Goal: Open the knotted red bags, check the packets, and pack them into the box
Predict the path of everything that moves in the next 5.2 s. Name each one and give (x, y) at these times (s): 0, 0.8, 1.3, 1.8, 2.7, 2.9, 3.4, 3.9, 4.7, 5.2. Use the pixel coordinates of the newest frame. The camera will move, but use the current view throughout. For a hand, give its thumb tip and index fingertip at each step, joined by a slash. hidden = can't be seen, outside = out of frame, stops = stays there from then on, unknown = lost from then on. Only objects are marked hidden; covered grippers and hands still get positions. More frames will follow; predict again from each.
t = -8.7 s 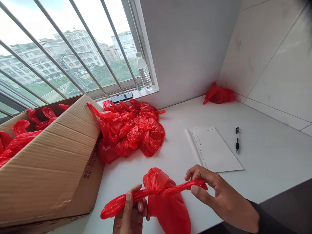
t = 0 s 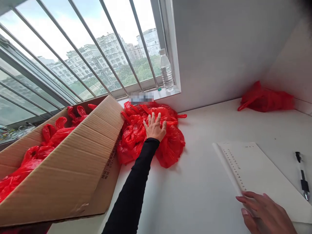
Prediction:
red plastic bag of packets: (261, 101) (261, 93) (248, 116) (223, 158) outside outside outside outside outside outside

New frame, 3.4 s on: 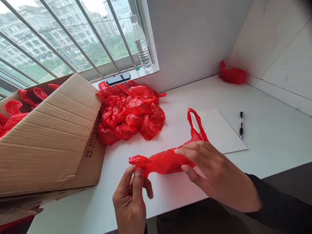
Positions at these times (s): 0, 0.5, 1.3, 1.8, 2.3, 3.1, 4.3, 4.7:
red plastic bag of packets: (168, 161) (174, 167) (173, 163) (171, 169) (167, 169) (167, 172) (168, 170) (169, 169)
left hand: (140, 172)/(144, 172) (154, 174)/(148, 163) (157, 172)/(152, 170) (154, 169)/(152, 171) (148, 170)/(150, 168) (148, 174)/(147, 167) (143, 167)/(142, 167) (142, 169)/(141, 166)
right hand: (191, 166)/(180, 159) (197, 170)/(191, 176) (186, 163)/(184, 164) (188, 160)/(185, 164) (172, 160)/(174, 161) (178, 164)/(176, 165) (182, 161)/(175, 158) (184, 161)/(179, 163)

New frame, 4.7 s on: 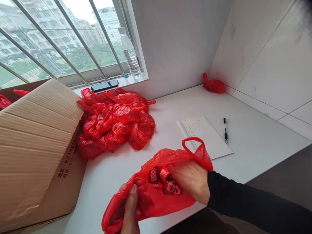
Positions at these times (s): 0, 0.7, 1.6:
left hand: (130, 188)/(129, 184) (135, 190)/(139, 183) (138, 187)/(141, 186)
right hand: (177, 172)/(172, 174) (170, 172)/(167, 171) (168, 182)/(161, 174)

